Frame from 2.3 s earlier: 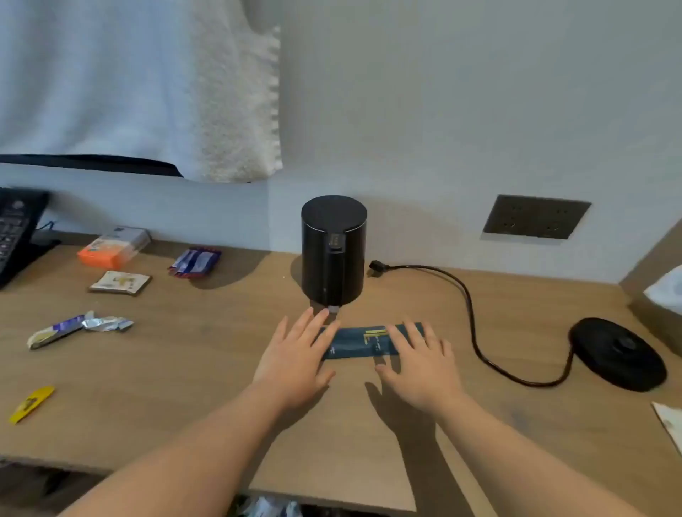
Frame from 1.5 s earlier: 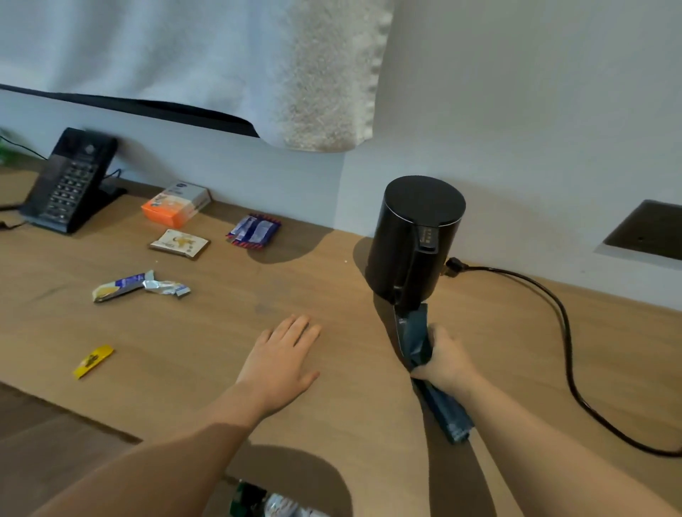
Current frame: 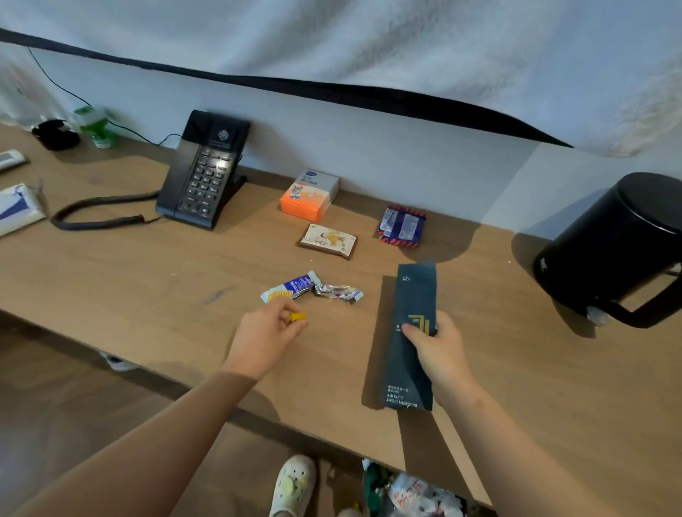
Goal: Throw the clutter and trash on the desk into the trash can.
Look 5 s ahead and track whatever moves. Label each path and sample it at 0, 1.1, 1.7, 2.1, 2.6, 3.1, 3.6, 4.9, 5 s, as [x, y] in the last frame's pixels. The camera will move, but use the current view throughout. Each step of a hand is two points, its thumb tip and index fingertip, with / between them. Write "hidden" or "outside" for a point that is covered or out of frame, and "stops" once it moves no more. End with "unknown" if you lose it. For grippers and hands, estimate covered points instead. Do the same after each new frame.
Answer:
dark teal flat packet: [411, 336] [355, 309] outside outside [416, 509] outside outside outside outside
small yellow wrapper: [292, 313] [330, 289] outside outside [402, 496] [407, 508] outside hidden hidden
blue and silver torn wrapper: [309, 287] [346, 267] outside outside [398, 470] hidden hidden hidden hidden
left hand: [302, 320]/[299, 312] [353, 273]/[340, 275] outside outside [404, 480]/[394, 466] [415, 488]/[399, 456] [414, 487]/[403, 468] [356, 384]/[356, 354] [341, 337]/[344, 313]
right hand: [403, 319]/[408, 311] [359, 291]/[361, 288] outside outside [436, 516]/[439, 506] [434, 505]/[436, 500] outside/[444, 515] [423, 431]/[419, 403] [396, 386]/[395, 369]

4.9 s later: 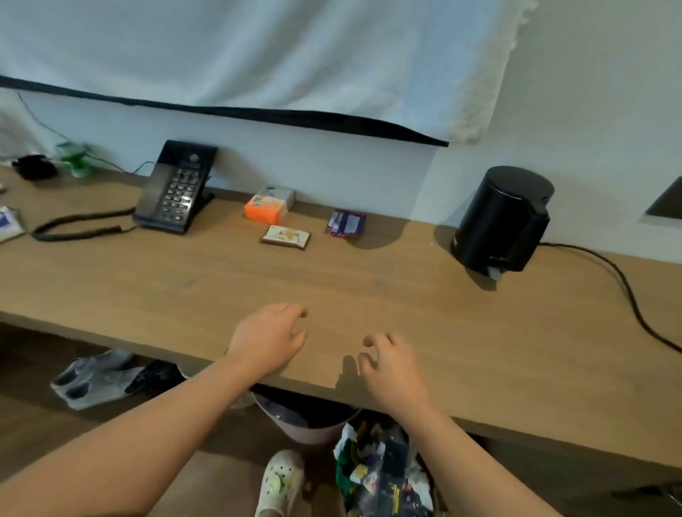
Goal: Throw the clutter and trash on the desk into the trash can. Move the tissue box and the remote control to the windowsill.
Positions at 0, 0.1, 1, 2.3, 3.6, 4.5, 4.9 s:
white and brown snack packet: [286, 237] [286, 237] [294, 234] [306, 292] [383, 476] hidden hidden
blue wrapper with red striped edges: [345, 224] [345, 224] [346, 222] [333, 313] [386, 509] hidden hidden
left hand: [308, 324]/[307, 306] [296, 296]/[298, 281] [276, 244]/[290, 238] [312, 313]/[300, 293] [355, 470]/[352, 454] [298, 449]/[296, 437] [82, 398]/[92, 383]
right hand: [360, 350]/[358, 336] [341, 326]/[341, 319] [320, 233]/[335, 220] [318, 285]/[331, 279] [401, 480]/[399, 472] [320, 462]/[323, 449] [110, 402]/[126, 383]

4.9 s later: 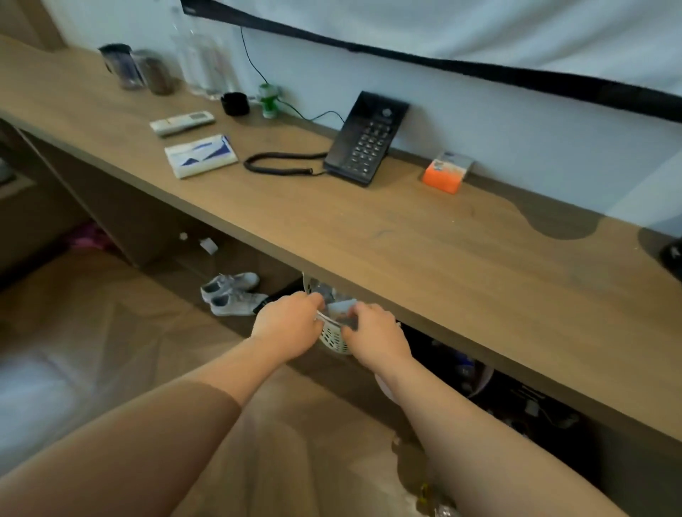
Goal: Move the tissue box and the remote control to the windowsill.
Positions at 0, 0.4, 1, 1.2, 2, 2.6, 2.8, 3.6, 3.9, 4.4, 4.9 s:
white and blue tissue pack: [200, 156] [200, 156] [200, 156] [200, 158] [202, 159] [205, 162] [202, 158] [135, 105] [51, 92] outside outside
white remote control: [182, 123] [182, 123] [182, 123] [182, 123] [182, 123] [184, 117] [185, 120] [79, 93] outside outside outside
left hand: [322, 313]/[322, 302] [249, 226]/[251, 219] [184, 147]/[187, 141] [173, 137]/[179, 131] [186, 133]/[192, 127] [175, 133]/[179, 116] [173, 134]/[176, 120] [83, 112]/[67, 101] [1, 103]/outside outside outside
right hand: [343, 322]/[346, 310] [275, 227]/[281, 217] [216, 153]/[220, 150] [199, 145]/[205, 142] [218, 145]/[224, 141] [212, 154]/[222, 158] [211, 150]/[218, 150] [151, 103]/[158, 107] [71, 94]/[80, 98] outside outside

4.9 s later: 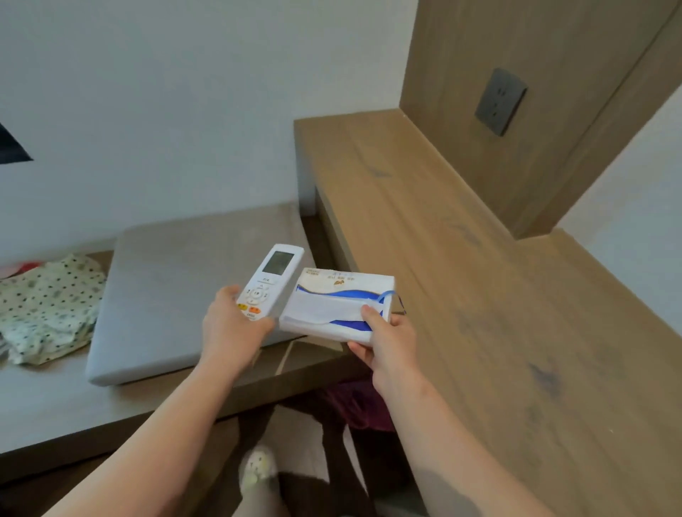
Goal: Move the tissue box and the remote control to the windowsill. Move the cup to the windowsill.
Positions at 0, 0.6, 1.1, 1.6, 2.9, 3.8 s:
white and blue tissue pack: [338, 305] [267, 220] [276, 216] [274, 210] stops
white remote control: [269, 282] [216, 213] [242, 217] [241, 217] [248, 220] [248, 220]
left hand: [267, 320]/[241, 288] [214, 231]/[206, 223] [247, 230]/[233, 227] [248, 227]/[232, 226] [311, 185]/[322, 153] outside
right hand: [362, 307]/[370, 314] [283, 222]/[291, 228] [285, 216]/[292, 218] [287, 212]/[291, 214] [321, 195]/[344, 179] outside

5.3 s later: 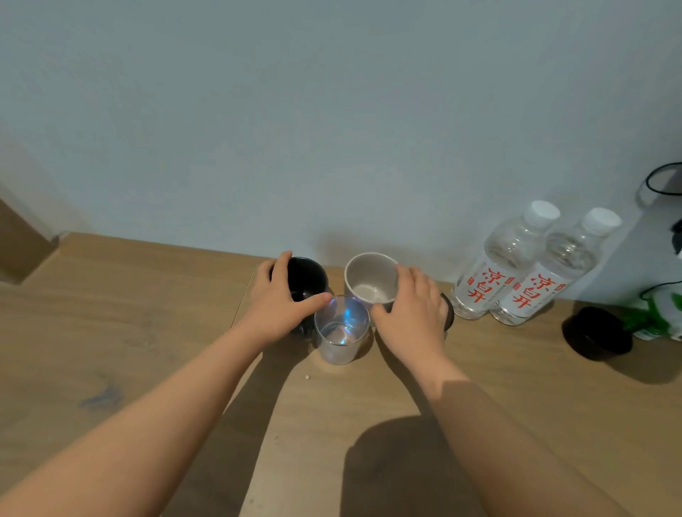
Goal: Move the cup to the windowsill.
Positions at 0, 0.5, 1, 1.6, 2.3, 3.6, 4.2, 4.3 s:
black mug: [303, 288] [293, 284] [290, 281] [216, 235] outside outside outside outside
light grey mug: [372, 280] [369, 279] [366, 274] [334, 210] outside outside outside outside
left hand: [328, 293]/[290, 248] [319, 288]/[292, 243] [308, 297]/[291, 243] [252, 264]/[216, 180] outside outside outside outside
right hand: [376, 297]/[397, 260] [360, 305]/[386, 246] [362, 305]/[368, 239] [325, 249]/[339, 148] outside outside outside outside

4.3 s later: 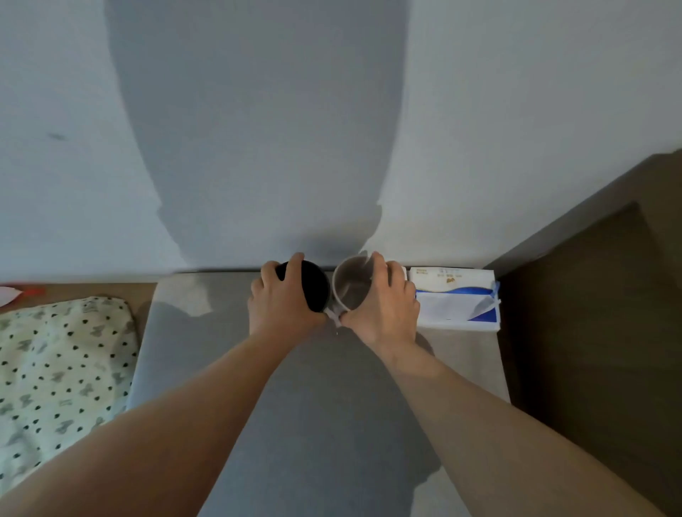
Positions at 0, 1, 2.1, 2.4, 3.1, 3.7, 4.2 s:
left hand: [326, 313]/[300, 254] [337, 293]/[317, 236] unknown
right hand: [342, 313]/[376, 249] [364, 309]/[393, 250] unknown

